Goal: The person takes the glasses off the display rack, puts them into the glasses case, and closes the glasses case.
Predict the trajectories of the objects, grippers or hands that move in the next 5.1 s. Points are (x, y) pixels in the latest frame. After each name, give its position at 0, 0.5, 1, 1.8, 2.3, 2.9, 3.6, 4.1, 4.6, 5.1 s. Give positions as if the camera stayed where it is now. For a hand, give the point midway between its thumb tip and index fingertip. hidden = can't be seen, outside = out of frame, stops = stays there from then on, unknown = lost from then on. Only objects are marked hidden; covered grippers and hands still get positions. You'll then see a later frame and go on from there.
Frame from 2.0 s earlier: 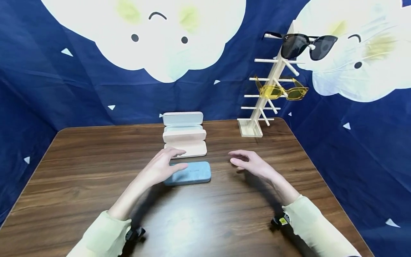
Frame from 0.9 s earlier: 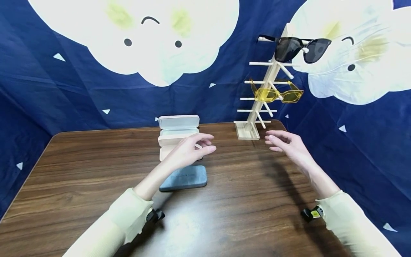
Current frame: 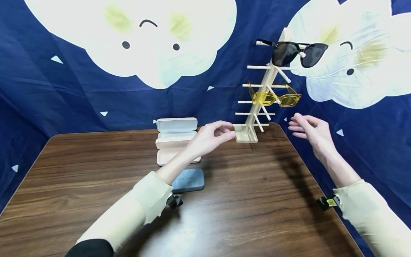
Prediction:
yellow sunglasses: (277, 99) (277, 99) (277, 99) (276, 99) (276, 99) (279, 99) (274, 112) (259, 123) (230, 134) (203, 143)
left hand: (229, 131) (236, 119) (241, 108) (247, 97) (249, 95) (250, 95) (243, 105) (227, 116) (199, 126) (173, 137)
right hand: (289, 117) (297, 105) (299, 97) (292, 96) (290, 96) (294, 96) (294, 106) (279, 116) (250, 127) (225, 135)

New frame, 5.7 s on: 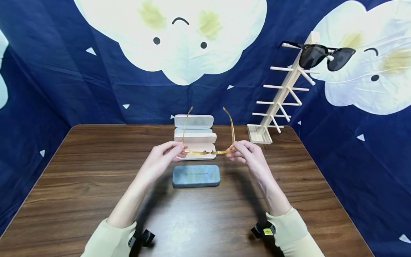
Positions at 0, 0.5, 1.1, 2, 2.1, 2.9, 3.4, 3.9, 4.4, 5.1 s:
yellow sunglasses: (208, 152) (201, 159) (198, 163) stops
left hand: (179, 146) (172, 154) (169, 158) (169, 159) (169, 159) (171, 161) (169, 158) (171, 154) (173, 156) (175, 158)
right hand: (227, 146) (219, 151) (216, 155) stops

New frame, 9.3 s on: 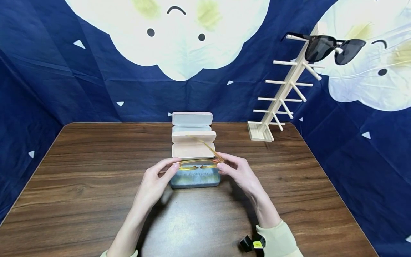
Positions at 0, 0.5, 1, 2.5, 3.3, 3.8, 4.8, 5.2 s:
yellow sunglasses: (198, 166) (199, 166) (200, 165) (201, 167) (200, 167) (197, 165) (197, 151) (197, 150)
left hand: (174, 163) (173, 163) (173, 164) (173, 166) (172, 163) (168, 163) (171, 150) (171, 148)
right hand: (211, 160) (211, 159) (212, 159) (214, 162) (214, 161) (210, 159) (210, 148) (209, 145)

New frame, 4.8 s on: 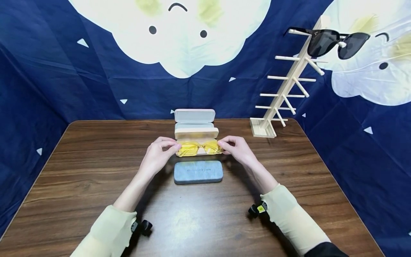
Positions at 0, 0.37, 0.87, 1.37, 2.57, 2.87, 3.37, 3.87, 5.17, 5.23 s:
left hand: (174, 146) (174, 145) (174, 144) (173, 143) (173, 145) (173, 145) (173, 145) (171, 145) (170, 135) (170, 135)
right hand: (213, 144) (211, 141) (210, 141) (210, 141) (209, 143) (209, 143) (209, 143) (210, 141) (212, 130) (211, 130)

